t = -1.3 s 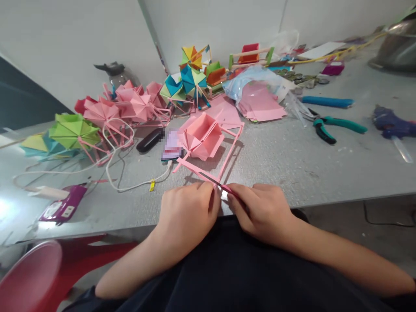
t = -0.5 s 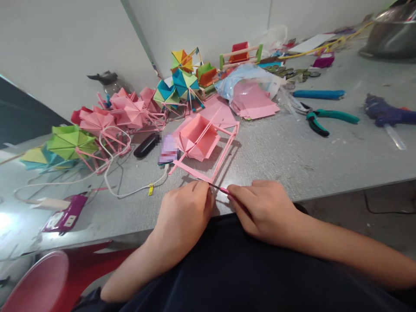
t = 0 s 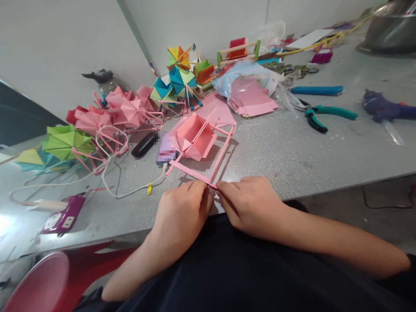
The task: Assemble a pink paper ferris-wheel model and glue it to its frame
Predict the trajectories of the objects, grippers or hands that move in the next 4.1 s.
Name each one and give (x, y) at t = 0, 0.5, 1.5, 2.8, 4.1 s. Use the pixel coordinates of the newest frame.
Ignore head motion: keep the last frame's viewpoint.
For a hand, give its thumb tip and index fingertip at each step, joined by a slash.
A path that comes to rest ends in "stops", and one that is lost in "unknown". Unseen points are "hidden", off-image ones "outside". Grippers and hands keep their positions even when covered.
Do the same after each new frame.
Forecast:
pink-handled craft knife: (214, 186) (220, 192) (218, 193) (239, 193) (254, 181)
left hand: (203, 190)/(204, 203) (206, 191)/(207, 205) (204, 197)/(207, 206) (210, 192)/(208, 199) (180, 196)/(185, 200)
right hand: (221, 195)/(222, 198) (230, 200)/(229, 204) (225, 199)/(223, 203) (243, 197)/(241, 201) (250, 185)/(251, 190)

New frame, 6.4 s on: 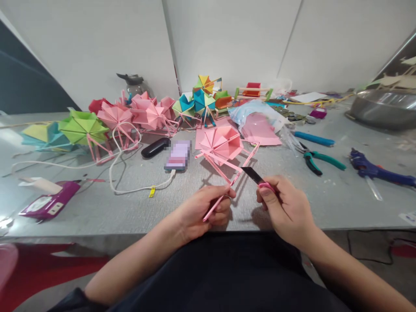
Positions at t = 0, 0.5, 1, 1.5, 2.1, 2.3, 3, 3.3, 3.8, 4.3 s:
pink paper ferris-wheel model: (222, 152) (221, 160) (225, 152) (195, 172) (154, 225) (142, 235) (163, 236) (170, 209) (185, 194) (184, 203)
pink-handled craft knife: (263, 185) (256, 189) (303, 179) (279, 188) (280, 192) (285, 216) (257, 212) (255, 211) (259, 209) (263, 218)
left hand: (232, 188)/(232, 201) (259, 213)/(241, 226) (248, 208)/(239, 206) (259, 195)/(250, 195) (246, 179)/(231, 187) (239, 178)/(225, 184) (255, 190)/(236, 199) (250, 189)/(235, 211) (259, 187)/(243, 208) (264, 202)/(250, 217)
right hand: (260, 188)/(258, 193) (245, 194)/(243, 184) (274, 176)/(270, 176) (251, 188)/(248, 178) (270, 199)/(263, 206) (277, 221)/(275, 240) (252, 221)/(247, 226) (249, 216)/(243, 209) (263, 209)/(258, 205) (267, 212)/(265, 215)

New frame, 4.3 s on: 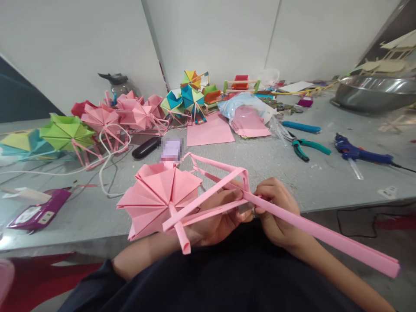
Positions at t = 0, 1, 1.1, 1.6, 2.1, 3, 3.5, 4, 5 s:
pink paper ferris-wheel model: (175, 198) (172, 206) (174, 203) (163, 211) (162, 212) (160, 219) (162, 221) (163, 221) (159, 229)
pink-handled craft knife: (253, 205) (250, 200) (250, 199) (243, 195) (253, 197) (247, 206) (252, 208) stops
left hand: (248, 189)/(239, 205) (249, 187)/(238, 204) (249, 185)/(239, 204) (242, 184)/(229, 206) (238, 186)/(229, 202) (239, 206)/(234, 211) (238, 209)/(234, 214) (242, 212)/(236, 219) (239, 208)/(232, 218)
right hand: (256, 199)/(254, 202) (253, 196)/(252, 198) (252, 196)/(251, 198) (249, 195)/(247, 200) (251, 197)/(249, 201) (248, 209)/(246, 209) (254, 212)/(250, 208) (256, 216)/(252, 210) (254, 210)/(252, 210)

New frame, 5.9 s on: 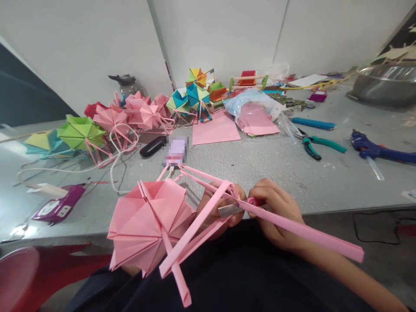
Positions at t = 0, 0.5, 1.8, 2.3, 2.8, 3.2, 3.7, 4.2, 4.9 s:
pink paper ferris-wheel model: (165, 224) (165, 221) (140, 187) (184, 150) (212, 141) (220, 143) (209, 146) (213, 144) (210, 145)
pink-handled craft knife: (248, 203) (251, 198) (303, 139) (268, 134) (258, 190) (254, 184) (253, 148) (237, 166) (236, 165)
left hand: (243, 198)/(240, 208) (243, 196)/(237, 205) (222, 173)/(209, 179) (232, 173)/(228, 177) (235, 180)/(233, 188) (215, 173)/(205, 182) (218, 178)/(219, 183) (217, 184)/(220, 186) (213, 180)/(216, 181)
right hand: (250, 203)/(249, 208) (252, 198)/(250, 203) (290, 137)/(296, 139) (263, 133)/(260, 131) (238, 181)/(236, 170) (237, 175)/(244, 171) (251, 161)/(249, 154) (234, 172)/(237, 177) (238, 170)/(243, 181)

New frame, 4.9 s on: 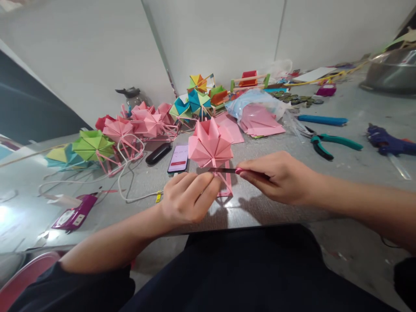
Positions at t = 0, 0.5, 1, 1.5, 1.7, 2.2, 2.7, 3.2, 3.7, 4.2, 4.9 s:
pink paper ferris-wheel model: (211, 151) (212, 148) (217, 148) (220, 147) (225, 147) (225, 147) (227, 147) (222, 147) (219, 146) (231, 148) (223, 146)
pink-handled craft knife: (239, 171) (226, 167) (225, 168) (220, 169) (239, 174) (236, 175) (232, 174) (223, 173) (219, 171) (252, 181) (289, 114)
left hand: (216, 186)/(219, 187) (212, 176)/(217, 184) (212, 176)/(216, 182) (210, 175)/(216, 182) (213, 175)/(217, 182) (216, 174)/(218, 182) (217, 174)/(220, 180) (214, 174)/(216, 178) (212, 175)/(217, 180) (222, 211)/(218, 223) (216, 169)/(218, 164)
right hand: (240, 176)/(247, 186) (231, 170)/(241, 180) (231, 172)/(245, 182) (228, 177)/(240, 185) (240, 177)/(253, 191) (235, 180)/(250, 193) (233, 181)/(249, 193) (229, 180)/(242, 192) (226, 182)/(238, 192) (243, 195)/(258, 202) (272, 130)/(277, 130)

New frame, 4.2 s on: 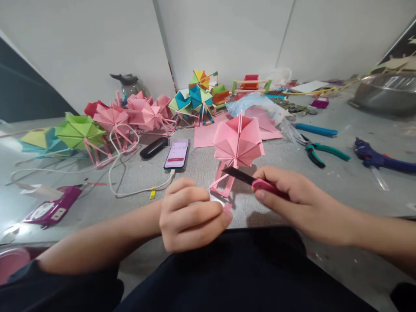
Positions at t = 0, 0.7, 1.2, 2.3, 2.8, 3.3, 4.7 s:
pink paper ferris-wheel model: (237, 148) (227, 146) (215, 146) (224, 143) (224, 147) (226, 148) (223, 145)
pink-handled craft knife: (256, 183) (290, 121) (287, 122) (295, 119) (257, 139) (249, 154) (245, 170)
left hand: (224, 211)/(219, 223) (218, 168)/(221, 163) (182, 149)/(184, 143) (195, 141)/(190, 132) (207, 132)/(199, 126) unknown
right hand: (247, 196)/(260, 203) (272, 134)/(276, 134) (275, 125)/(275, 129) (280, 133)/(290, 139) (242, 153)/(243, 157) (238, 161)/(232, 165) (249, 176)/(244, 177)

